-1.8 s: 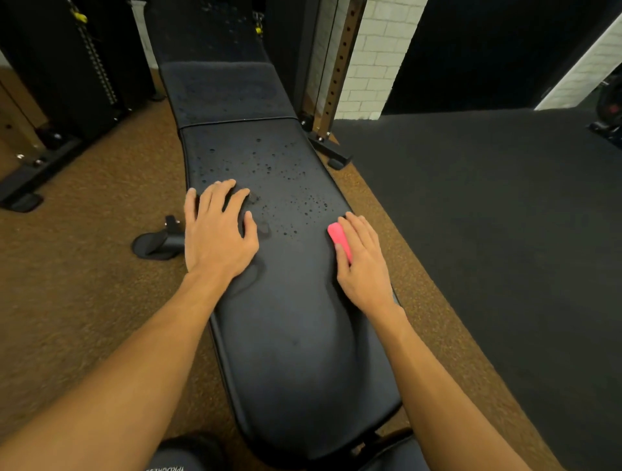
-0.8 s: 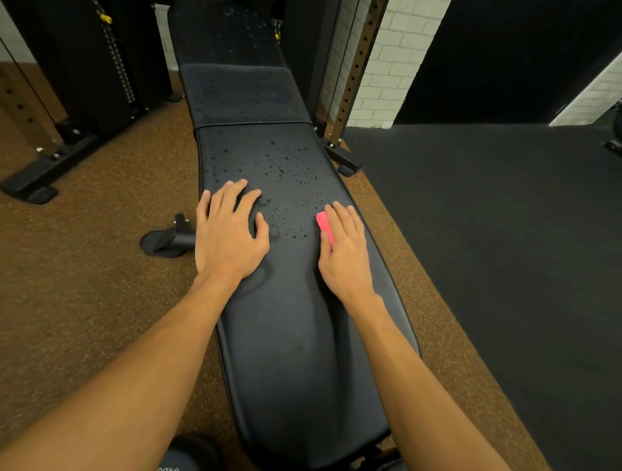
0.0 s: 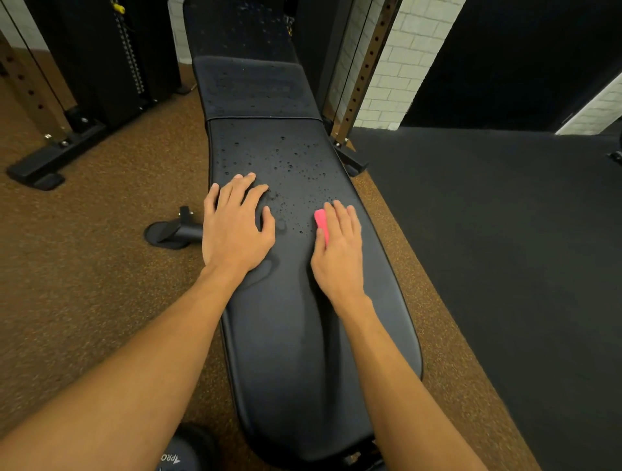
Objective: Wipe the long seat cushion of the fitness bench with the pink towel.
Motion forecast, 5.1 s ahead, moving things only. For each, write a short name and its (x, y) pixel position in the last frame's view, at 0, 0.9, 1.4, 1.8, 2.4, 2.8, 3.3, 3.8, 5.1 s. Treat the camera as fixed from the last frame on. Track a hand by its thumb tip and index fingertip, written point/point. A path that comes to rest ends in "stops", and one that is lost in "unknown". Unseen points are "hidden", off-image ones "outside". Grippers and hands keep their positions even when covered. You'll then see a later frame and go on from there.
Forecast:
pink towel: (323, 223) (294, 231) (287, 243) (277, 240) (289, 235) (272, 253) (259, 254) (252, 225) (342, 205)
left hand: (264, 206)/(259, 185) (255, 207)/(255, 188) (251, 209)/(254, 188) (239, 215)/(248, 191) (226, 206)/(238, 189) (221, 195)/(221, 179) (221, 197)/(220, 181) (219, 199)/(220, 183) (255, 190)/(250, 172)
right hand: (323, 227)/(332, 205) (297, 235)/(299, 213) (291, 246)/(289, 221) (282, 244)/(280, 218) (290, 236)/(294, 213) (276, 255)/(273, 229) (264, 257)/(259, 230) (256, 229)/(257, 207) (343, 208)/(349, 188)

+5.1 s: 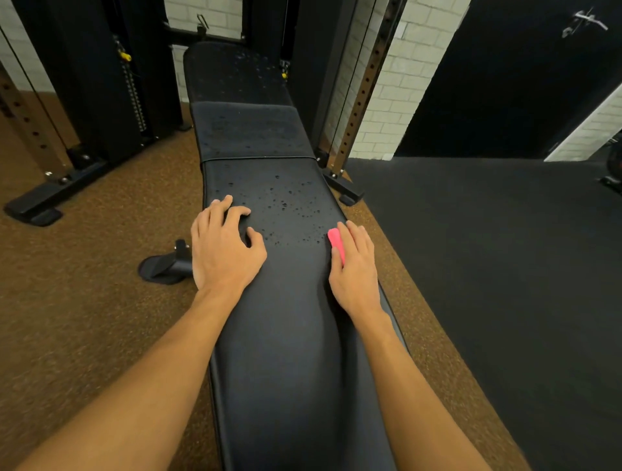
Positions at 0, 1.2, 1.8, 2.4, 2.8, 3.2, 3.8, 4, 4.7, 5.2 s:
pink towel: (337, 243) (330, 227) (327, 244) (321, 222) (319, 223) (315, 224) (276, 243) (299, 231) (262, 246) (261, 241)
left hand: (248, 231)/(243, 212) (249, 229)/(240, 208) (249, 229)/(240, 208) (247, 230)/(240, 207) (243, 232)/(239, 209) (241, 233)/(240, 210) (236, 234)/(237, 213) (237, 233)/(239, 212) (229, 235)/(236, 216) (221, 235)/(232, 217)
right hand: (338, 247)/(344, 225) (330, 231)/(337, 211) (327, 246)/(330, 225) (321, 225)/(329, 204) (321, 227)/(329, 207) (316, 227)/(323, 208) (278, 246)/(278, 222) (301, 233)/(306, 212) (266, 248)/(262, 228) (255, 253)/(270, 212)

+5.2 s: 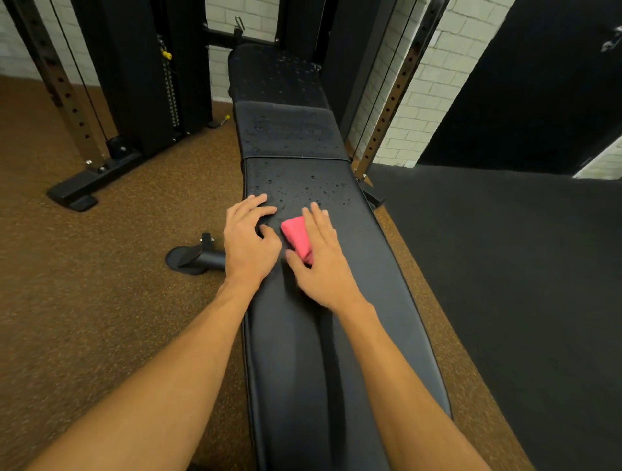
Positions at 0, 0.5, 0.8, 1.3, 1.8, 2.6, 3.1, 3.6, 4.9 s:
pink towel: (297, 237) (274, 237) (286, 238) (276, 241) (256, 231) (240, 271) (263, 274) (237, 239) (242, 195)
left hand: (259, 229)/(271, 213) (254, 232)/(265, 217) (291, 241)/(278, 214) (282, 251)/(274, 222) (263, 233)/(238, 206) (239, 264)/(239, 279) (282, 287)/(236, 263) (243, 227)/(229, 239) (242, 185)/(240, 189)
right hand: (291, 249)/(307, 210) (289, 254)/(291, 231) (345, 253)/(344, 234) (341, 236)/(348, 219) (340, 236)/(347, 219) (340, 236)/(346, 219) (340, 237)/(346, 220) (339, 238)/(348, 221) (325, 217)/(337, 199)

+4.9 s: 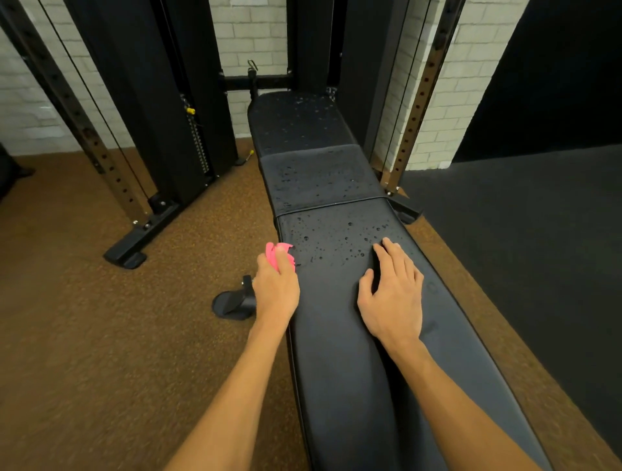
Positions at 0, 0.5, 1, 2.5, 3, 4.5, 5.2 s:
pink towel: (279, 255) (296, 285) (299, 271) (326, 250) (347, 261) (334, 274) (382, 257)
left hand: (277, 248)/(275, 247) (303, 289)/(276, 265) (309, 283)/(284, 252) (334, 268)/(336, 239) (352, 279)/(357, 250) (296, 228)/(279, 216) (299, 232)/(274, 220)
right hand: (371, 270)/(381, 246) (371, 271)/(380, 247) (375, 272)/(382, 247) (396, 276)/(402, 253) (396, 278)/(402, 254) (329, 275)/(344, 244) (379, 260)/(395, 235)

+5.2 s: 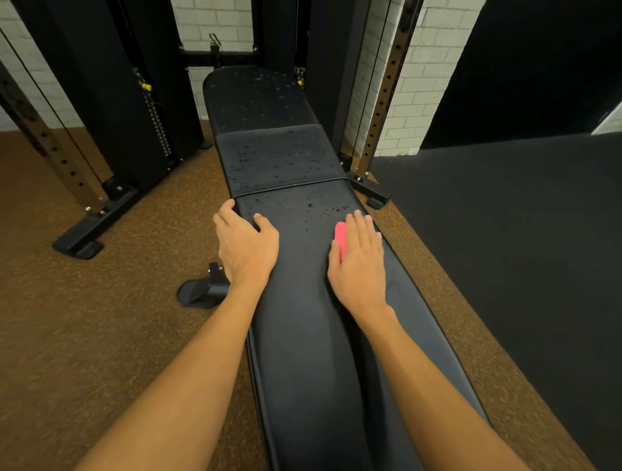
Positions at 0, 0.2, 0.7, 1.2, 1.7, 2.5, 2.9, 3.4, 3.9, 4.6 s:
pink towel: (341, 238) (309, 232) (313, 243) (352, 234) (355, 219) (339, 211) (321, 208) (318, 227) (325, 214) (385, 228)
right hand: (338, 240)/(354, 215) (307, 235)/(316, 208) (313, 244)/(316, 217) (349, 235)/(359, 210) (352, 220)/(363, 197) (335, 214)/(344, 190) (320, 210)/(327, 185) (317, 229)/(317, 203) (324, 215)/(329, 191) (379, 227)/(376, 242)

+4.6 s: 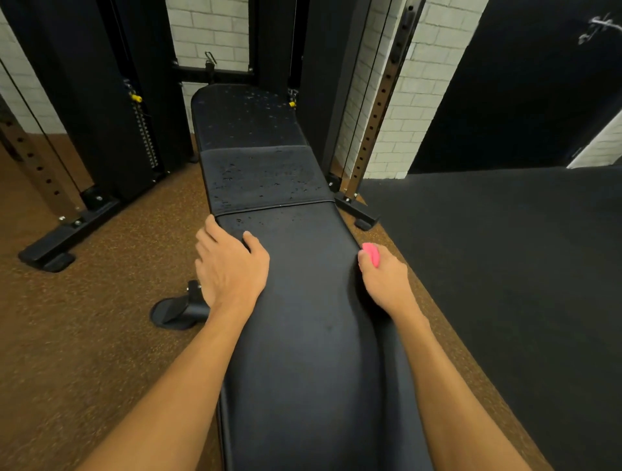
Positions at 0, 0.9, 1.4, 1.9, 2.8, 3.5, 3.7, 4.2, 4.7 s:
pink towel: (371, 254) (345, 212) (326, 210) (307, 216) (288, 223) (297, 214) (268, 226) (275, 230) (284, 223)
left hand: (246, 233)/(208, 218) (247, 233)/(209, 216) (246, 232)/(207, 216) (245, 232)/(206, 216) (238, 232)/(206, 216) (234, 227)/(209, 212) (232, 228)/(209, 218) (224, 229)/(207, 226) (219, 231)/(207, 223)
right hand: (366, 253)/(362, 268) (333, 206)/(336, 211) (318, 211)/(337, 194) (304, 217)/(310, 192) (284, 224)/(290, 197) (297, 216)/(306, 190) (268, 229)/(269, 198) (276, 232)/(276, 201) (282, 224)/(289, 195)

